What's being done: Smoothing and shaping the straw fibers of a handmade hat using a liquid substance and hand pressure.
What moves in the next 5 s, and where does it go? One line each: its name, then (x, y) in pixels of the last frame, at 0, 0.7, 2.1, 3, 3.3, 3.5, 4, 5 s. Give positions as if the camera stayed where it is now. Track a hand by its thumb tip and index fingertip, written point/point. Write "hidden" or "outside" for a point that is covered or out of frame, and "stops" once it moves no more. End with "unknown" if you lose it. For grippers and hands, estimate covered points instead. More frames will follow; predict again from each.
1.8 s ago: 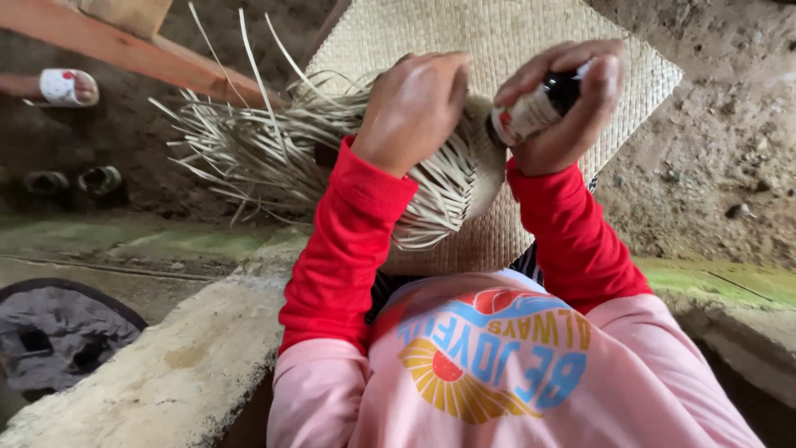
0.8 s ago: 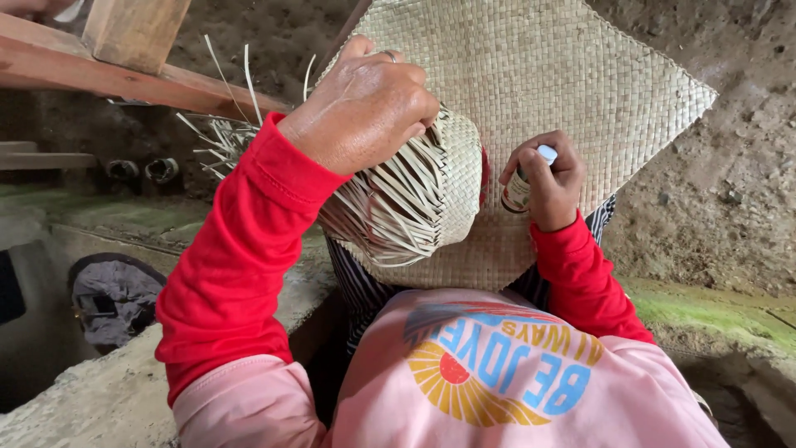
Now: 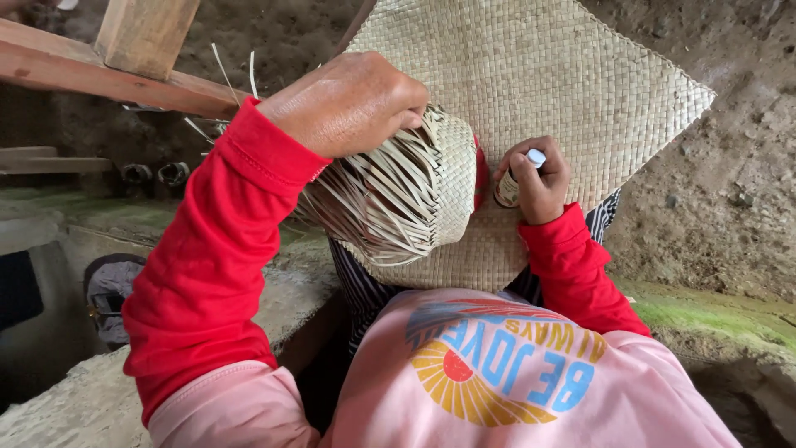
small dark bottle with white cap: (515, 180) (514, 178) (514, 179) (560, 192) (503, 218) (489, 217) (454, 162) (484, 223)
left hand: (408, 122)/(399, 119) (403, 115)/(404, 112) (423, 85)/(421, 92) (430, 117)/(413, 136) (419, 115)/(411, 132) (416, 111)/(414, 123) (410, 119)/(421, 112) (454, 139)/(435, 147)
right hand: (518, 159)/(520, 158) (514, 159)/(515, 154) (517, 159)/(517, 156) (602, 170)/(590, 166) (528, 218)/(525, 199) (510, 215)/(503, 196) (470, 129)/(465, 124) (523, 226)/(508, 196)

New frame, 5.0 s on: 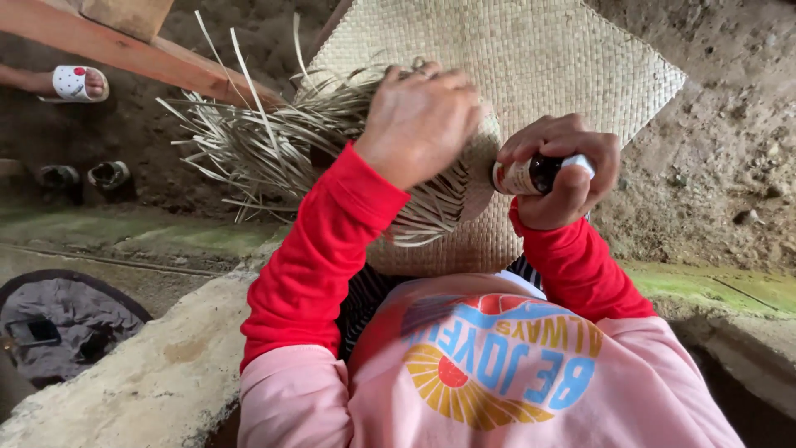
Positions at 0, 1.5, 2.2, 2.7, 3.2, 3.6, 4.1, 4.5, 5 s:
small dark bottle with white cap: (535, 175) (493, 69) (518, 84) (482, 48) (519, 91) (492, 63) (525, 131) (500, 90) (539, 164)
left hand: (480, 105)/(456, 115) (464, 85)/(455, 95) (447, 87)/(442, 97) (449, 93)/(443, 102) (455, 91)/(445, 105) (454, 96)/(448, 104) (448, 97)/(434, 120) (447, 96)/(439, 108) (446, 93)/(434, 121)
right hand: (582, 172)/(555, 150) (522, 4)/(502, 26) (556, 31)/(525, 48) outside/(473, 7) (549, 40)/(525, 47) outside/(491, 10) (560, 96)/(536, 98) (529, 37)/(510, 46) (592, 148)/(564, 134)

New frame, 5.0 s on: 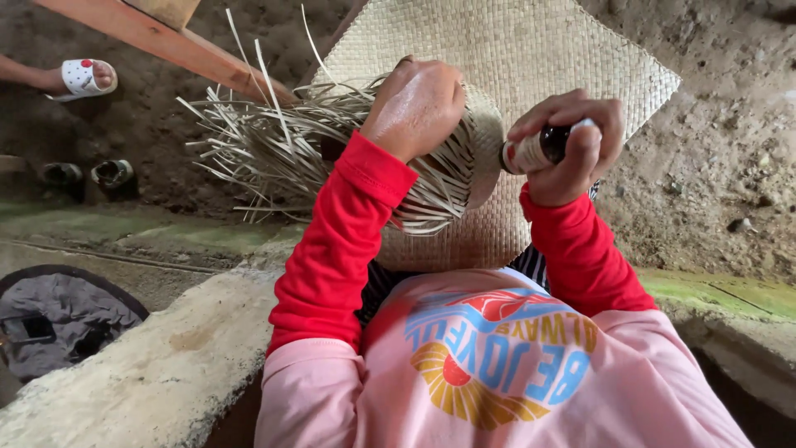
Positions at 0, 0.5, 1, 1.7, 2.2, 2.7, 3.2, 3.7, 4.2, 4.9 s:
small dark bottle with white cap: (542, 148) (514, 106) (539, 161) (511, 101) (525, 173) (503, 125) (527, 182) (498, 138) (513, 186) (543, 105)
left hand: (449, 85)/(437, 112) (473, 84)/(458, 108) (459, 76)/(437, 109) (472, 80)/(453, 104) (468, 82)/(439, 104) (468, 77)/(449, 107) (465, 74)/(442, 108) (472, 70)/(445, 103) (462, 67)/(443, 99) (462, 56)/(447, 95)
right hand: (594, 131)/(565, 120) (551, 63)/(526, 70) (591, 147)/(561, 134) (563, 65)/(531, 63) (560, 168)/(543, 150) (541, 95)/(518, 91) (565, 181)/(547, 163) (534, 114)/(509, 102) (543, 189)/(527, 169) (608, 67)/(564, 68)

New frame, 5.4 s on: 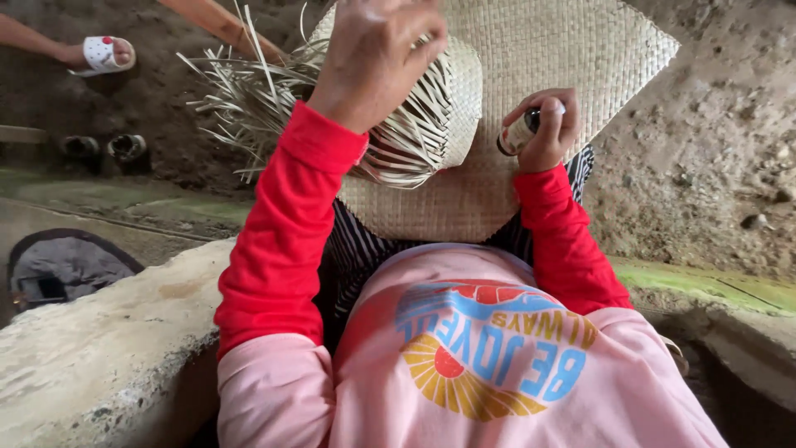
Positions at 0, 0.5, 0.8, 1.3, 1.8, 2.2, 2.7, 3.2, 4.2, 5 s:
small dark bottle with white cap: (525, 128) (512, 129) (512, 130) (512, 130) (511, 131) (514, 132) (512, 131) (514, 132) (472, 139) (464, 136)
unfinished woven straw hat: (398, 109) (398, 103) (400, 105) (393, 114) (396, 116) (399, 118) (400, 111) (402, 113) (375, 97) (377, 101)
left hand: (445, 36)/(438, 32) (416, 68)/(426, 78) (421, 60)/(423, 75) (443, 59)/(441, 79) (452, 52)/(434, 42) (460, 74)/(456, 64) (460, 62)/outside (439, 44)/outside (446, 75)/(428, 89) (438, 77)/(425, 75)
right hand: (553, 101)/(539, 107) (528, 102)/(521, 107) (527, 104)/(522, 108) (532, 98)/(521, 106) (533, 97)/(526, 102) (535, 99)/(527, 106) (529, 100)/(522, 106) (532, 101)/(524, 107) (438, 136)/(457, 109) (442, 133)/(452, 105)

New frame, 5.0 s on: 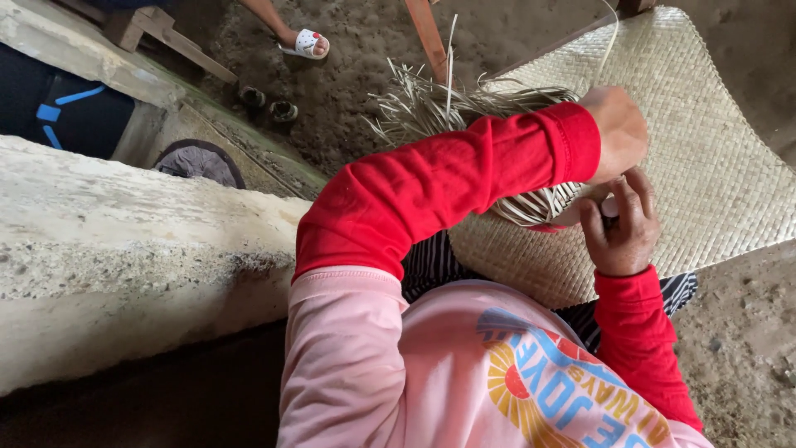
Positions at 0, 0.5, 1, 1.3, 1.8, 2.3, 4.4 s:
small dark bottle with white cap: (607, 212) (611, 217) (614, 214) (613, 214) (617, 215) (617, 213) (620, 244)
unfinished woven straw hat: (541, 156) (546, 165) (546, 160) (546, 163) (547, 163) (548, 163) (557, 171)
left hand: (601, 160)/(591, 153) (595, 74)/(572, 88) (612, 30)/(623, 31) (592, 106)/(614, 116) (608, 123)/(588, 132) (615, 147)/(601, 146) unknown
right hand: (585, 202)/(611, 182) (590, 203)/(607, 175) (593, 202)/(608, 174) (594, 204)/(610, 176) (598, 204)/(613, 176) (599, 203)/(615, 175) (603, 236)/(618, 202)

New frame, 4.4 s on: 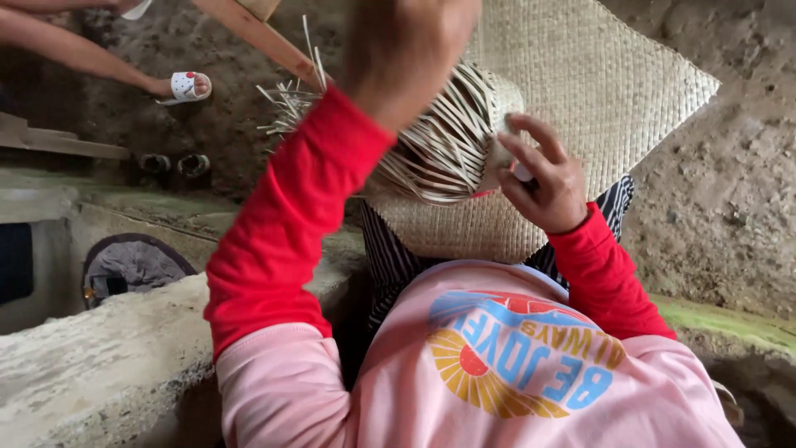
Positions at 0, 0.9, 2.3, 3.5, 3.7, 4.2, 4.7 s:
small dark bottle with white cap: (524, 174) (537, 139) (526, 94) (543, 167) (525, 186) (525, 144) (521, 177)
right hand: (508, 171)/(504, 137) (536, 145)/(528, 127) (547, 87)/(531, 82) (583, 177)/(556, 151) (542, 217)/(528, 173) (556, 144)/(536, 123) (541, 188)/(532, 161)

